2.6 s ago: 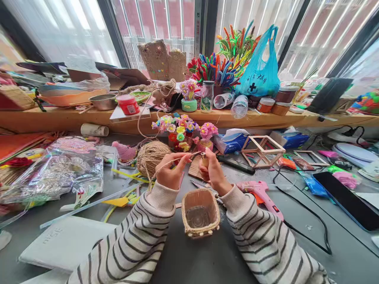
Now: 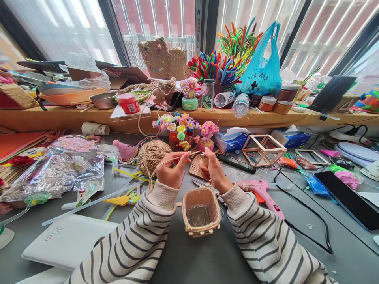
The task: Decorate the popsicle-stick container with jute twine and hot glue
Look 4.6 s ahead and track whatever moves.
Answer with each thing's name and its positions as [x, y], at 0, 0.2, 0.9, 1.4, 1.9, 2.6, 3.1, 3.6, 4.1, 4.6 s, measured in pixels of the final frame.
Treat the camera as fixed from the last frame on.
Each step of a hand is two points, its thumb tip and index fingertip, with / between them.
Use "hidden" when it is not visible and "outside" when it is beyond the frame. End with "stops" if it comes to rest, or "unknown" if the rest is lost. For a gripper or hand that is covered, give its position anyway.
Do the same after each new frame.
short piece of jute twine: [179, 157] [179, 157] [179, 157] [179, 157] [163, 153] [158, 152] [158, 153] [158, 154] [151, 158] [147, 159]
pale yellow lighter: [205, 161] [205, 161] [205, 160] [205, 160] [218, 154] [218, 151] [219, 151] [219, 151] [220, 150] [225, 147]
left hand: [188, 154]/[188, 155] [188, 154]/[188, 155] [187, 154]/[187, 155] [187, 153]/[186, 157] [173, 146]/[172, 158] [167, 145]/[169, 158] [168, 146]/[169, 159] [169, 146]/[169, 160] [160, 148]/[164, 166] [158, 149]/[163, 169]
right hand: [204, 147]/[208, 169] [204, 147]/[208, 169] [204, 148]/[208, 169] [205, 146]/[208, 169] [229, 136]/[219, 160] [233, 135]/[220, 158] [233, 134]/[220, 158] [233, 134]/[219, 158] [232, 135]/[219, 158] [238, 133]/[225, 155]

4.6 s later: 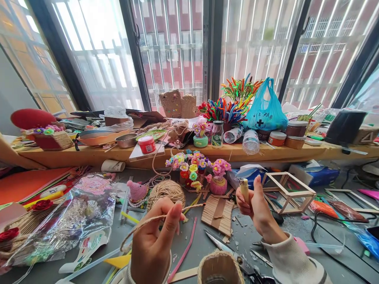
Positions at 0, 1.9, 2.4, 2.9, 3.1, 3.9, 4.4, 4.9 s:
short piece of jute twine: [167, 216] hidden [160, 231] [162, 246] [169, 224] [171, 196] [168, 201] [198, 210]
pale yellow lighter: [245, 192] hidden [356, 181] [359, 179] [353, 178] [224, 206] [196, 206] [196, 206]

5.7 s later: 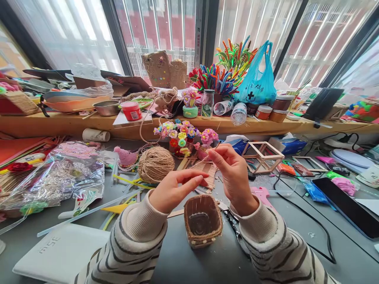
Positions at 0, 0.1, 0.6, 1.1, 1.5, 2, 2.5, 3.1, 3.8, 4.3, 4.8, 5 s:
short piece of jute twine: [202, 166] [201, 168] [197, 164] [178, 163] [173, 160] [182, 177] [196, 191] [201, 203] [184, 179] [170, 172] stops
popsicle-stick container: [203, 220] [203, 220] [203, 220] [203, 221] [201, 221] [204, 205] [207, 206] [209, 207] [207, 198] [189, 194] [194, 208] [187, 202]
left hand: [205, 178]/[210, 176] [202, 175]/[203, 176] [200, 171]/[195, 166] [181, 162]/[179, 161] [177, 160]/[175, 159] [181, 179]/[180, 178] [198, 198]/[193, 196] [200, 205]/[193, 199] [184, 186]/[184, 183] [173, 168]/[172, 171] [176, 171]/[172, 174] [175, 171]/[172, 174]
right hand: [209, 153]/[211, 156] [207, 155]/[210, 158] [199, 163]/[197, 161] [219, 235]/[209, 223] [216, 234]/[215, 236] [204, 185]/[205, 191] [212, 186]/[210, 192] [213, 193]/[216, 192] [207, 182]/[213, 185] [200, 197]/[204, 195] [206, 216]/[209, 212] [201, 214]/[201, 212]

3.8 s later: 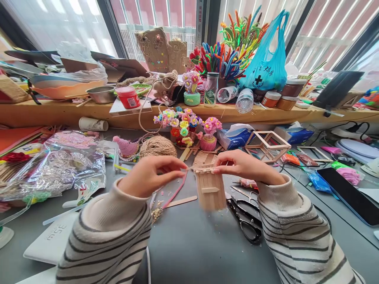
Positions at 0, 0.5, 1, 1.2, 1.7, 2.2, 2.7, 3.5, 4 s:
short piece of jute twine: [188, 170] [173, 162] [172, 166] [171, 164] [180, 161] [198, 166] [206, 167] [203, 166] [206, 171]
popsicle-stick container: [210, 188] [192, 184] [197, 198] [190, 193] [187, 181] stops
left hand: [188, 176]/[188, 174] [177, 159]/[175, 161] [179, 161]/[175, 165] [178, 161]/[175, 165] [183, 164]/[181, 167] [201, 169]/[202, 174] [205, 171]/[203, 176] [204, 173]/[205, 177] [207, 178]/[202, 187]
right hand: [211, 172]/[217, 175] [205, 187]/[208, 186] [211, 205]/[213, 201] [205, 203]/[205, 202] [195, 189]/[193, 178] [199, 161]/[195, 161] [202, 163]/[206, 172] [207, 164]/[204, 161] [207, 167]/[212, 169]

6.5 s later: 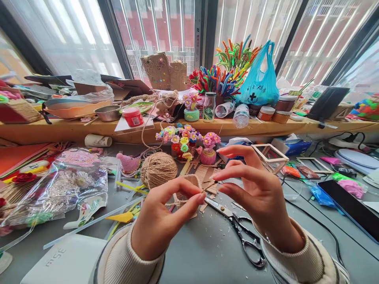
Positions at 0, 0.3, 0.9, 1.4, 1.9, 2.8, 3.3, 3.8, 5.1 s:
short piece of jute twine: [204, 191] [205, 190] [207, 193] [207, 193] [210, 195] [211, 195] [212, 196] [211, 195] [208, 192]
left hand: [202, 193]/[201, 202] [202, 194]/[200, 202] [205, 197]/[204, 207] [205, 197]/[204, 207] [209, 200]/[207, 211] [208, 199]/[207, 211] [209, 200]/[208, 211] [209, 199]/[209, 212] [206, 198]/[209, 212]
right hand: [217, 188]/[214, 181] [222, 179]/[220, 180] [224, 180]/[221, 181] [218, 182]/[216, 182] [220, 181]/[222, 185] [226, 177]/[229, 182] [224, 179]/[226, 182] [221, 179]/[222, 184] [216, 175]/[217, 179]

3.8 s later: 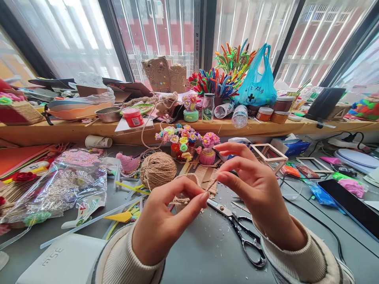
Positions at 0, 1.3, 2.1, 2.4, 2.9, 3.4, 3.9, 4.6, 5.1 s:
short piece of jute twine: [208, 189] [206, 187] [204, 185] [203, 185] [204, 183] [188, 174] [181, 168] [181, 172] [198, 185]
left hand: [206, 194]/[206, 207] [204, 193]/[207, 207] [201, 189]/[206, 204] [201, 189]/[206, 201] [202, 189]/[206, 202] [188, 178]/[193, 184] [183, 175]/[184, 183] [183, 175]/[182, 182] [198, 187]/[194, 189]
right hand: [218, 174]/[219, 179] [213, 170]/[214, 174] [212, 168]/[211, 172] [228, 155]/[217, 167] [214, 170]/[214, 176] [228, 179]/[216, 178] [222, 206]/[210, 193] [202, 177]/[207, 181] [236, 172]/[240, 181]

